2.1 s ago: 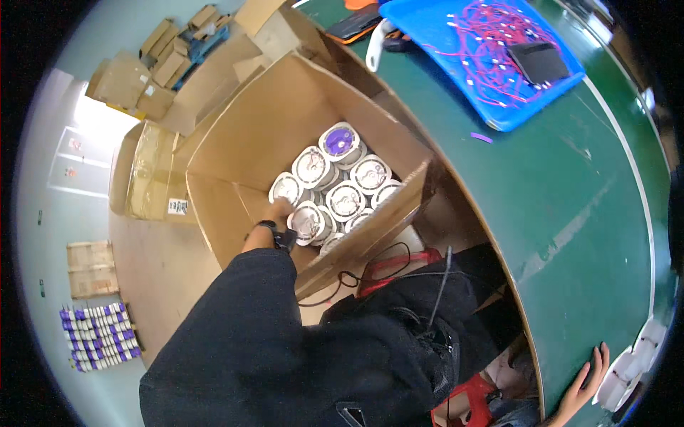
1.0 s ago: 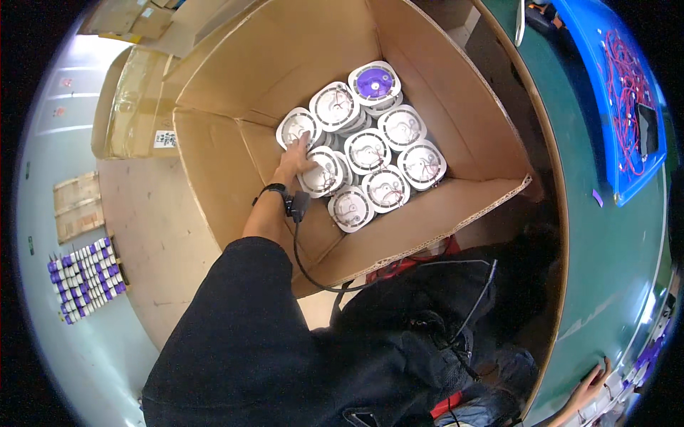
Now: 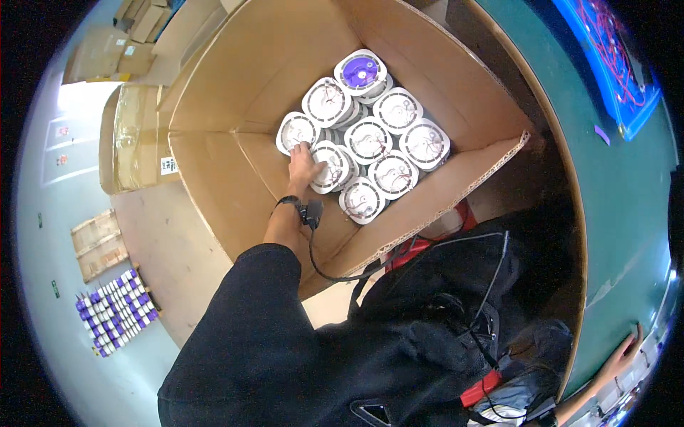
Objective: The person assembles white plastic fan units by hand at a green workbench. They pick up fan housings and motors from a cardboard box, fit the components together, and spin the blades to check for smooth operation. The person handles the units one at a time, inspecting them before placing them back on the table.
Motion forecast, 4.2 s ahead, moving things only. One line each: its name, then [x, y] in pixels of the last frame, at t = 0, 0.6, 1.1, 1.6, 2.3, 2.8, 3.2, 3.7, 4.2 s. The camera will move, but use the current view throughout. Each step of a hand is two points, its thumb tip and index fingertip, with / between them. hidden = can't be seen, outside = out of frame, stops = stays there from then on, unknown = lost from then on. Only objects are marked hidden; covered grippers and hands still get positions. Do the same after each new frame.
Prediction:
white plastic fan unit: [329, 167] [338, 167] [316, 151] [591, 426] hidden [635, 363] hidden hidden hidden
white plastic fan unit: [298, 133] [301, 140] [274, 93] hidden hidden hidden hidden hidden hidden
left hand: [324, 165]/[308, 147] [332, 166]/[313, 145] [302, 142]/[280, 112] unknown
right hand: [632, 336]/[640, 325] [632, 332]/[640, 322] [633, 319]/[641, 307] [629, 325]/[633, 313] [631, 333]/[633, 321] [634, 330]/[638, 316] unknown

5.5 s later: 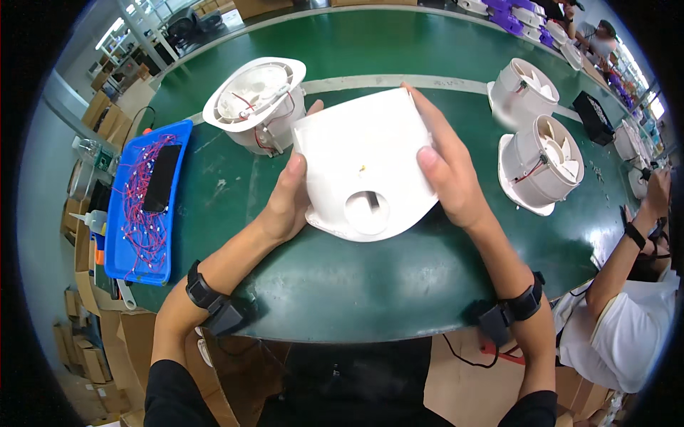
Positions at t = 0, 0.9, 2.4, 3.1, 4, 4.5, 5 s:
white plastic fan unit: [366, 162] [367, 151] [362, 151] [369, 181] [358, 175] [357, 180] [355, 182]
left hand: [302, 152]/[320, 112] [291, 129]/[340, 120] [287, 126]/[343, 122] [311, 169]/[314, 111] [316, 213]/[313, 107] [336, 237]/[311, 124] [335, 230]/[325, 112]
right hand: [416, 153]/[410, 91] [424, 134]/[412, 92] [432, 144]/[414, 95] [408, 203]/[410, 91] [386, 247]/[398, 107] [388, 218]/[400, 114] [384, 236]/[390, 117]

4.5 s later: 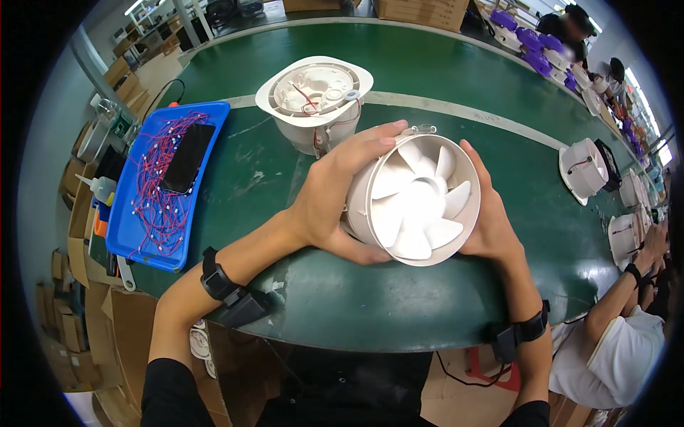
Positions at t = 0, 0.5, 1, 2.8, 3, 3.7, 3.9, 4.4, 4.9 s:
white plastic fan unit: [414, 197] [411, 199] [418, 203] [415, 182] [419, 184] [423, 180] [422, 186] [394, 143] [398, 152]
left hand: [386, 248]/[395, 138] [387, 241]/[393, 126] [381, 193]/[400, 132] [403, 228]/[384, 137] [410, 217]/[391, 135] [362, 153]/[400, 148] [364, 156]/[396, 148] [317, 127]/[367, 124] [324, 128]/[388, 137]
right hand: [427, 236]/[455, 143] [423, 252]/[454, 146] [472, 233]/[445, 164] [440, 226]/[459, 134] [465, 203]/[464, 137] [491, 178]/[458, 168] [491, 177]/[454, 169] [479, 185]/[465, 131] [470, 178]/[452, 141]

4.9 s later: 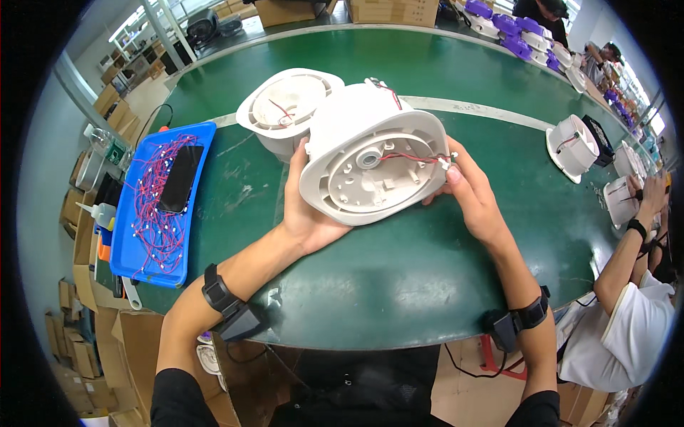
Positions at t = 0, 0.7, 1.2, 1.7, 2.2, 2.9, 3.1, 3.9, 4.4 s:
white plastic fan unit: [374, 153] [381, 145] [405, 191] [405, 185] [400, 175] [433, 172] [427, 171] [469, 125] [488, 119]
left hand: [301, 138]/[366, 139] [302, 142]/[364, 142] [365, 209]/[351, 128] [382, 223]/[362, 134] [384, 231]/[347, 127] [371, 209]/[375, 164] [373, 213]/[371, 199] [369, 205]/[373, 199] [304, 139]/[307, 118]
right hand: [447, 169]/[427, 134] [465, 158]/[431, 130] [457, 212]/[430, 152] [455, 197]/[433, 138] [415, 227]/[434, 126] [425, 199]/[428, 177] [422, 209]/[420, 183] [480, 147]/[485, 110] [448, 165]/[447, 127]

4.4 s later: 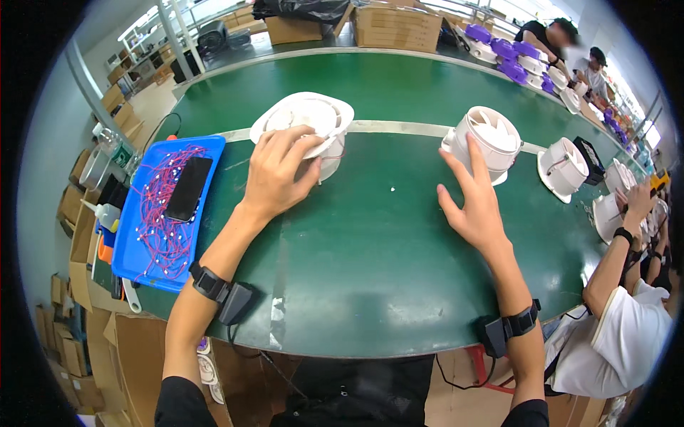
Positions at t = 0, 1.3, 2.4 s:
white plastic fan unit: [306, 133] [411, 206] [398, 198]
left hand: [312, 160]/[318, 140] [397, 223]/[377, 150] [341, 178]/[350, 158]
right hand: [444, 188]/[444, 153] [465, 182]/[432, 173] [448, 210]/[436, 155]

